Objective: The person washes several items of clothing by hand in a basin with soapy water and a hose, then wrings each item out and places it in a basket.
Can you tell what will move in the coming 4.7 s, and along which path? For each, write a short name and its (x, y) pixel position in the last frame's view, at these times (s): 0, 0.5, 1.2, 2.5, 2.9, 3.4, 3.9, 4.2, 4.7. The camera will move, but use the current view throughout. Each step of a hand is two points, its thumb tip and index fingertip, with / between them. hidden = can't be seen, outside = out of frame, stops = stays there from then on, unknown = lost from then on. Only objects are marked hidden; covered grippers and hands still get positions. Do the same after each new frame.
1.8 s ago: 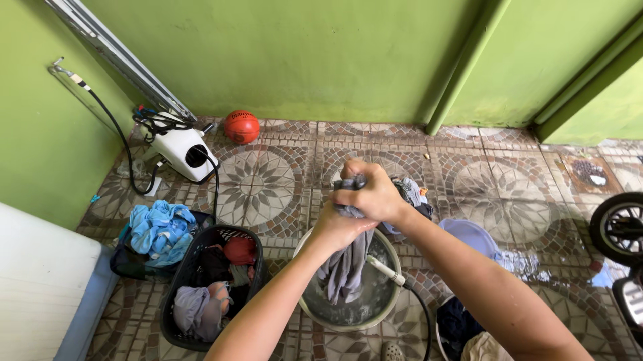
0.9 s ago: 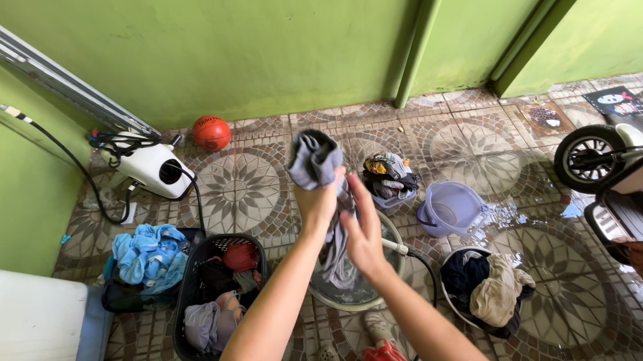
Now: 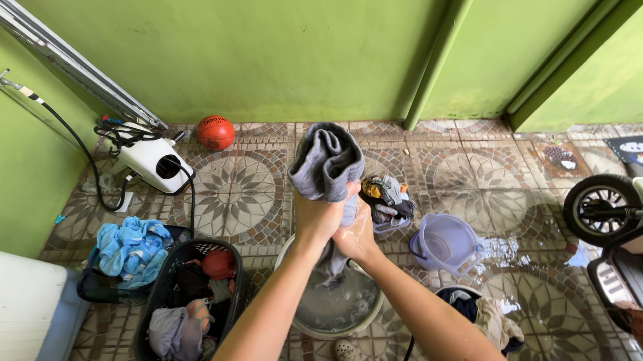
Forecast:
gray garment: (338, 196) (354, 205) (356, 198) (333, 193) (317, 196) (304, 167) (310, 163) (325, 168) (342, 196)
left hand: (358, 184)/(349, 167) (368, 197)/(370, 180) (291, 179)/(337, 171) (368, 219)/(339, 205) (349, 210)/(341, 202) (337, 171)/(337, 176) (359, 170)/(357, 163) (356, 183)/(350, 172) (339, 170)/(347, 171)
right hand: (321, 214)/(327, 196) (342, 245)/(341, 224) (357, 228)/(339, 210) (317, 195)/(324, 181) (323, 191)/(330, 163) (312, 233)/(356, 187) (330, 203)/(336, 186) (335, 234)/(332, 218) (354, 250)/(333, 228)

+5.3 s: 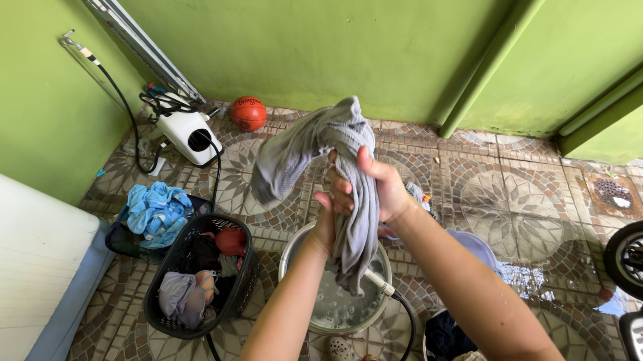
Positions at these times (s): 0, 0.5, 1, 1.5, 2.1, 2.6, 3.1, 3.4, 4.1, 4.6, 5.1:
gray garment: (347, 150) (355, 189) (355, 187) (351, 195) (324, 172) (320, 172) (338, 192) (347, 186) (361, 183) (369, 179) (390, 187)
left hand: (316, 191)/(372, 183) (383, 222)/(383, 219) (381, 221)/(363, 209) (372, 202)/(370, 194) (351, 165)/(341, 149) (341, 162)/(334, 138) (335, 151)/(334, 138) (326, 138)/(341, 159) (389, 203)/(382, 209) (377, 208)/(367, 209) (379, 241)/(372, 227)
right hand: (369, 147)/(333, 162) (338, 170)/(346, 177) (344, 182)/(348, 187) (375, 157)/(348, 178) (329, 220)/(367, 191) (340, 208)/(337, 197) (350, 228)/(343, 225) (360, 221)/(339, 206) (354, 121)/(339, 133) (366, 138)/(368, 152) (394, 124)/(396, 140)

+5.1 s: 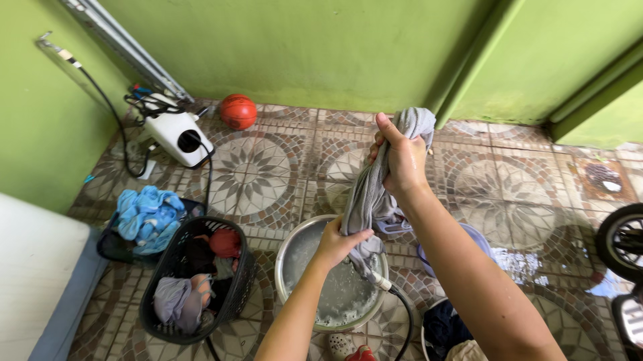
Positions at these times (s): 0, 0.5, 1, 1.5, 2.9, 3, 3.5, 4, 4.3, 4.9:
gray garment: (380, 180) (382, 174) (400, 140) (399, 149) (393, 165) (393, 165) (392, 166) (385, 166) (380, 166) (376, 172)
left hand: (371, 234)/(364, 222) (324, 182)/(323, 161) (362, 122)/(369, 97) (347, 136)/(351, 123) (339, 144)/(361, 136) (342, 139)/(360, 134) (372, 149)/(370, 153) (364, 154)/(361, 156) (360, 151)/(353, 150) (353, 193)/(333, 141)
right hand: (381, 116)/(384, 132) (406, 143)/(406, 143) (435, 145)/(435, 127) (443, 132)/(429, 122) (401, 145)/(406, 143) (397, 147)/(403, 146) (383, 169)/(385, 162) (372, 175)/(371, 168) (369, 170)/(369, 162) (398, 147)/(382, 149)

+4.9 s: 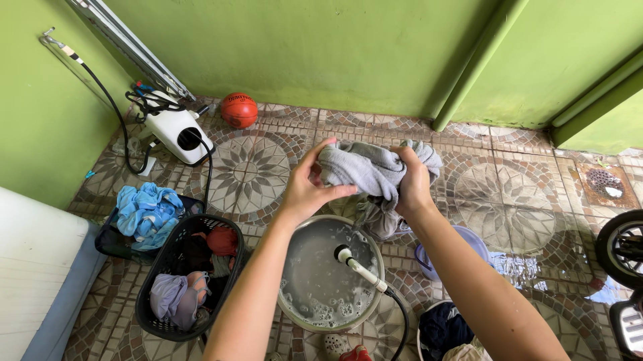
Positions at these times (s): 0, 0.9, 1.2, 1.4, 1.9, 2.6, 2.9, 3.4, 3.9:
gray garment: (376, 172) (383, 167) (387, 164) (386, 163) (373, 166) (363, 172) (347, 178) (279, 188) (188, 230)
left hand: (352, 193)/(334, 141) (325, 151)/(334, 156) (332, 161)/(351, 170) (342, 168)/(362, 180) (341, 177)/(355, 191) (333, 180)/(349, 196) (306, 191)/(328, 195) (276, 218)/(251, 168) (246, 233)/(240, 203)
right hand: (398, 148)/(383, 150) (381, 148)/(388, 155) (367, 158)/(375, 156) (362, 167)/(367, 163) (347, 180)/(353, 170) (337, 183)/(340, 169) (323, 194)/(327, 181) (263, 222)/(258, 202) (188, 279)/(177, 262)

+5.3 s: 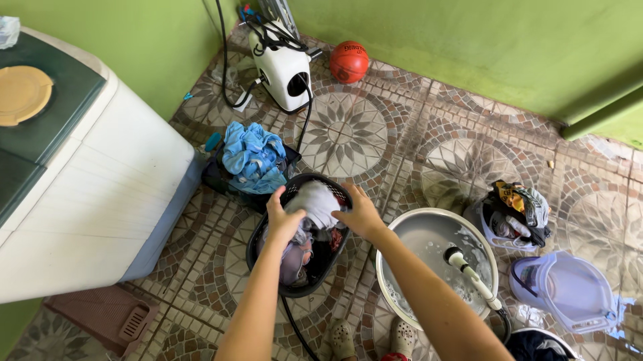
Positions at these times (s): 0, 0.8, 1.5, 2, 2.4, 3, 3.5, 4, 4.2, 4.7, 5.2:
left hand: (303, 210)/(282, 186) (349, 200)/(351, 186) (386, 196)/(390, 188) (432, 214)/(435, 207) (471, 238)/(472, 233) (473, 245)/(475, 241) (443, 251)/(446, 247) (434, 257)/(437, 254) (434, 257)/(437, 253) (452, 279)/(456, 276) (491, 321)/(496, 319)
right hand: (334, 215)/(343, 184) (418, 221)/(412, 206) (451, 241)/(446, 228) (504, 270)/(497, 255) (548, 289)/(540, 275) (537, 293)/(531, 281) (494, 282)/(490, 274) (469, 278)/(465, 273) (466, 279)/(463, 275) (468, 289)/(465, 285) (496, 323)/(498, 317)

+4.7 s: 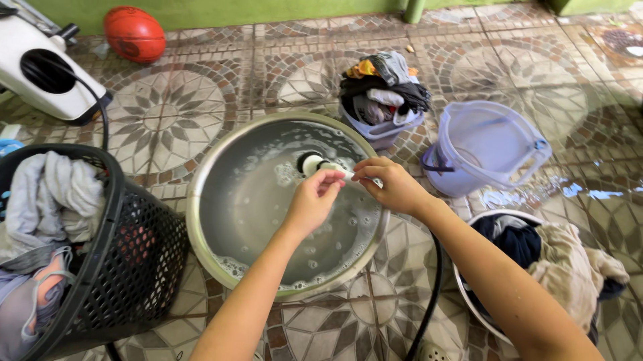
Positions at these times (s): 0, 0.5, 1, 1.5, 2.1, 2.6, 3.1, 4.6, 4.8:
beige garment: (568, 276) (568, 276) (568, 276) (573, 289) (584, 284) outside outside (227, 203) (248, 212)
left hand: (338, 186)/(343, 180) (418, 211)/(425, 205) (478, 236)/(485, 233) (472, 244)/(480, 242) (464, 241)/(474, 231) (501, 291)/(468, 245) (498, 228)/(511, 221) (202, 186)/(213, 165) (222, 200)/(218, 182)
right hand: (365, 185)/(357, 181) (429, 211)/(427, 201) (509, 263)/(552, 248) (496, 287)/(555, 263) (574, 265)/(596, 252) outside outside (316, 195)/(323, 148) (319, 202)/(320, 163)

